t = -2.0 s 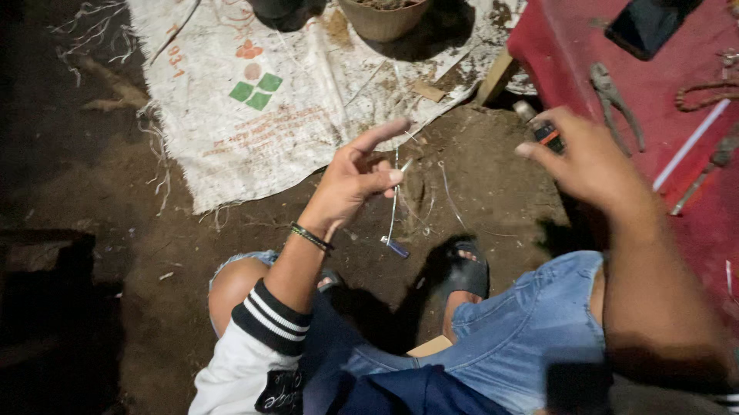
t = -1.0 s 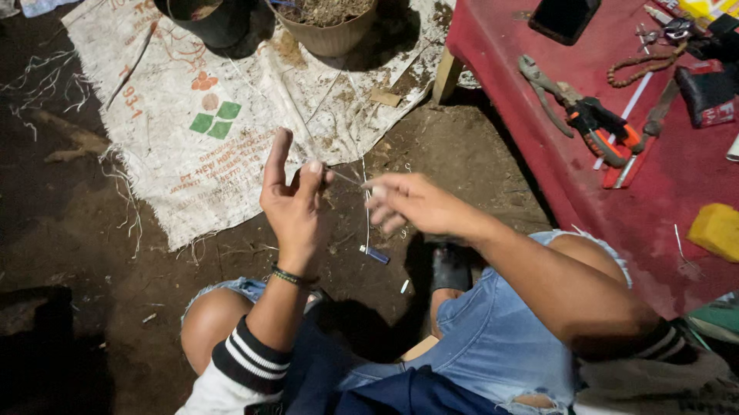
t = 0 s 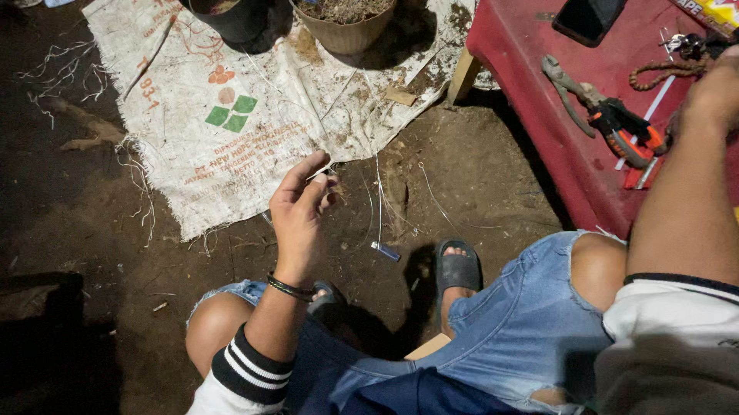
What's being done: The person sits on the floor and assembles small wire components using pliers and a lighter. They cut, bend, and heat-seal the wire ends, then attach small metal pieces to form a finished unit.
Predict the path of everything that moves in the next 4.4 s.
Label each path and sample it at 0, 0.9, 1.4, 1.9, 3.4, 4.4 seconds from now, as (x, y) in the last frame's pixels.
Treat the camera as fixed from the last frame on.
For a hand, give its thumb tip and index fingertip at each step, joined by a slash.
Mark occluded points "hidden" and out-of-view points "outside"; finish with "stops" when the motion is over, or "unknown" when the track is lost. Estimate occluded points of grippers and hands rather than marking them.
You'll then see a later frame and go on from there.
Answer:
thin wire assembly: (322, 169) (250, 156) (171, 181) (203, 167) (265, 151) (184, 166)
bunch of white wire offcuts: (380, 201) (380, 201) (380, 201) (380, 201) hidden (435, 165)
left hand: (321, 180)/(321, 159) (254, 167)/(249, 157) (168, 192)/(165, 170) (205, 171)/(198, 164) (258, 154)/(259, 154) (174, 166)/(176, 176)
right hand: outside/(720, 22) (416, 206)/(409, 189) (404, 221)/(403, 216) (394, 216)/(398, 212) (375, 196)/(380, 189) (465, 180)/(466, 173)

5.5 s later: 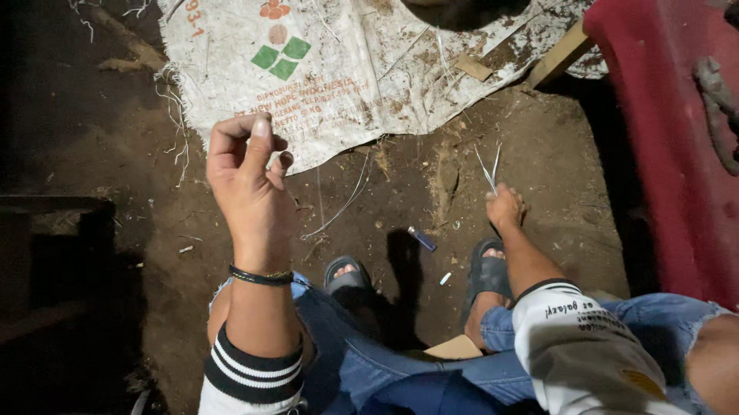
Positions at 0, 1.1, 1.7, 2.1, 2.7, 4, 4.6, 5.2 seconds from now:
thin wire assembly: (268, 119) (240, 137) (218, 152) (223, 140) (238, 135) (301, 131) (336, 147) (330, 147)
bunch of white wire offcuts: (491, 173) (492, 101) hidden hidden hidden (467, 103) (384, 194) (383, 197)
short hooked wire: (483, 168) hidden hidden hidden hidden hidden (456, 269) (455, 279)
left hand: (259, 123)/(257, 129) (234, 142)/(235, 146) (210, 155)/(212, 154) (217, 145)/(214, 142) (233, 141)/(228, 134) (298, 132)/(300, 136) (332, 143)/(329, 140) (326, 148)/(324, 144)
right hand: (487, 193)/(495, 189) (512, 85)/(506, 70) (711, 9)/outside (613, 16)/outside (474, 113)/(475, 95) (481, 103)/(478, 91) (484, 218)/(464, 203) (483, 217)/(466, 204)

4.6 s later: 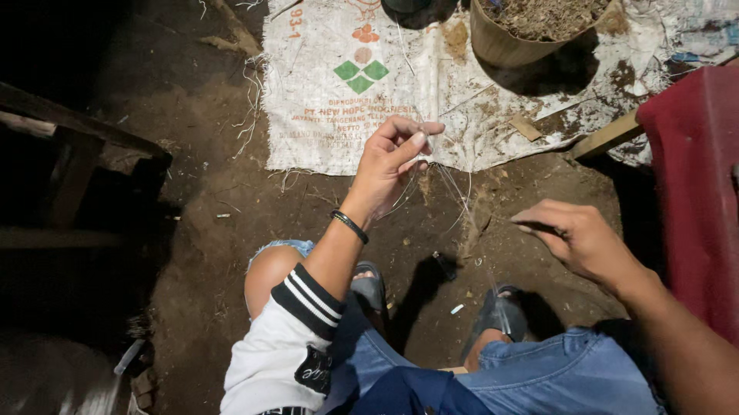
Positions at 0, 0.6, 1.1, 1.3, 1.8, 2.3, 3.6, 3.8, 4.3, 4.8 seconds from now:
thin wire assembly: (423, 141) (420, 138) (394, 122) (387, 121) (306, 106) (307, 98) (469, 127) (495, 158) (539, 222) (464, 144)
bunch of white wire offcuts: (453, 190) (450, 193) outside hidden hidden hidden hidden hidden hidden hidden
long curved wire: (400, 201) (400, 201) (400, 201) (400, 201) (400, 201) (376, 213) (564, 243) (538, 177) (614, 246) (651, 237)
left hand: (421, 136)/(418, 134) (417, 138)/(415, 135) (390, 121)/(386, 124) (382, 117)/(377, 121) (303, 106)/(300, 111) (305, 101)/(302, 104) (466, 133)/(465, 125) (493, 166)/(495, 155) (533, 223)/(537, 215) (451, 159)/(465, 126)
right hand: (530, 235)/(516, 218) (526, 236)/(513, 222) outside unknown

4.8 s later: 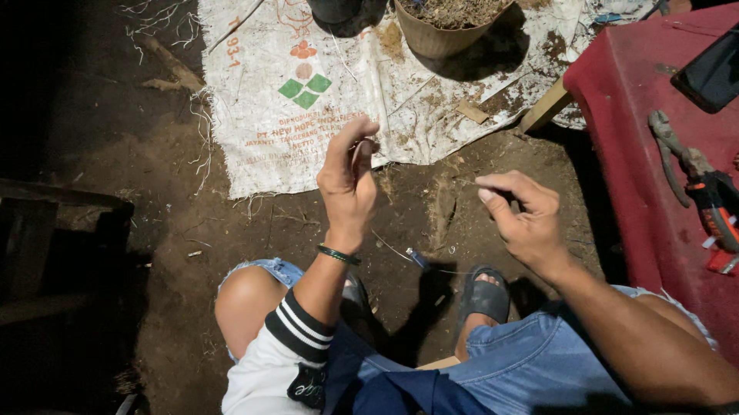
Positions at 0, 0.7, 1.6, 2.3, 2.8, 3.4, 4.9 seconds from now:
thin wire assembly: (372, 141) (452, 186) (468, 196) (466, 193) (445, 179) (465, 164) (443, 189)
left hand: (366, 156)/(366, 124) (448, 195)/(445, 167) (460, 205)/(460, 188) (458, 201)/(456, 189) (443, 183)/(435, 176) (467, 208)/(461, 172) (438, 188)/(430, 179)
right hand: (484, 192)/(480, 182) (486, 194)/(484, 184) (482, 203)/(478, 191) (479, 200)/(472, 189) (450, 198)/(450, 178) (476, 173)/(479, 168) (449, 201)/(458, 198)

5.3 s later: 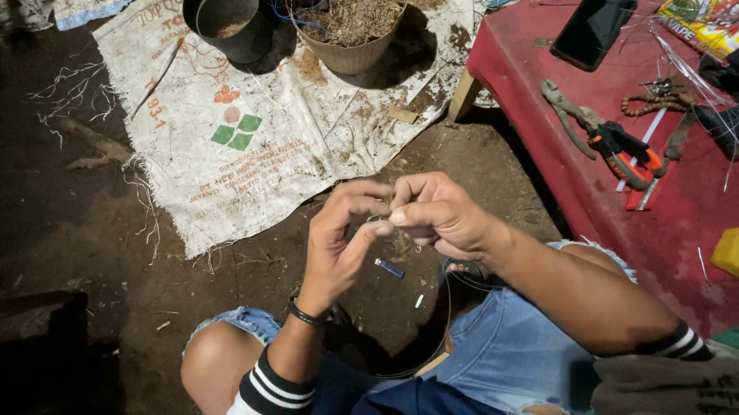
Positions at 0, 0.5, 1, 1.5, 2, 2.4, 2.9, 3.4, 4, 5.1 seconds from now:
thin wire assembly: (389, 216) (380, 209) (382, 216) (373, 210) (389, 217) (385, 217) (390, 211) (390, 217) (375, 209) (329, 196)
left hand: (387, 222)/(382, 210) (375, 205)/(376, 209) (382, 222)/(375, 216) (366, 211)/(369, 208) (390, 228)/(388, 202) (383, 218)/(378, 213) (378, 211)/(384, 205) (386, 219)/(379, 215) (370, 203)/(377, 208) (326, 200)/(327, 200)
right hand: (399, 214)/(403, 214) (387, 218)/(396, 215) (393, 214)/(396, 213) (377, 215)/(383, 213) (401, 218)/(397, 215) (395, 214)/(396, 215) (398, 206)/(401, 204) (401, 212)/(403, 214) (383, 222)/(382, 216) (557, 113)/(579, 100)

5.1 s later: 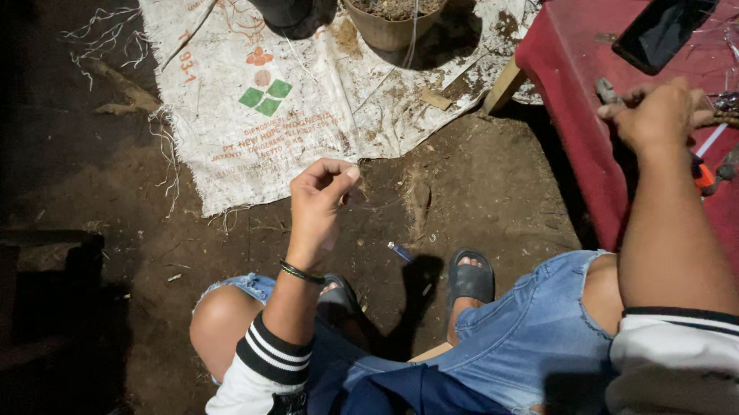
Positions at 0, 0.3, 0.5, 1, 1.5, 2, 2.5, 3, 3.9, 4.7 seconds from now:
grey metal pliers: (614, 106) (642, 88) (611, 96) (508, 125) (421, 192) (431, 191) (442, 192) (444, 197) (449, 199) (431, 190)
thin wire assembly: (358, 168) (362, 169) (371, 169) (379, 170) (398, 175) (407, 179) (428, 184) (433, 194) (443, 208) (404, 177)
left hand: (354, 172)/(354, 173) (360, 174)/(358, 175) (367, 177)/(365, 178) (375, 180)/(374, 179) (387, 189)/(388, 188) (399, 193)/(398, 194) (404, 196)/(425, 208) (413, 208)/(420, 214) (426, 216)/(433, 226) (390, 193)/(392, 191)
right hand: (605, 113)/(632, 101) (637, 99)/(650, 93) (674, 70)/(672, 68) (494, 147)/(486, 140) (431, 199)/(412, 173) (424, 205)/(427, 184) (425, 196)/(426, 187) (417, 207)/(421, 187) (425, 187)/(431, 176) (420, 202)/(415, 186)

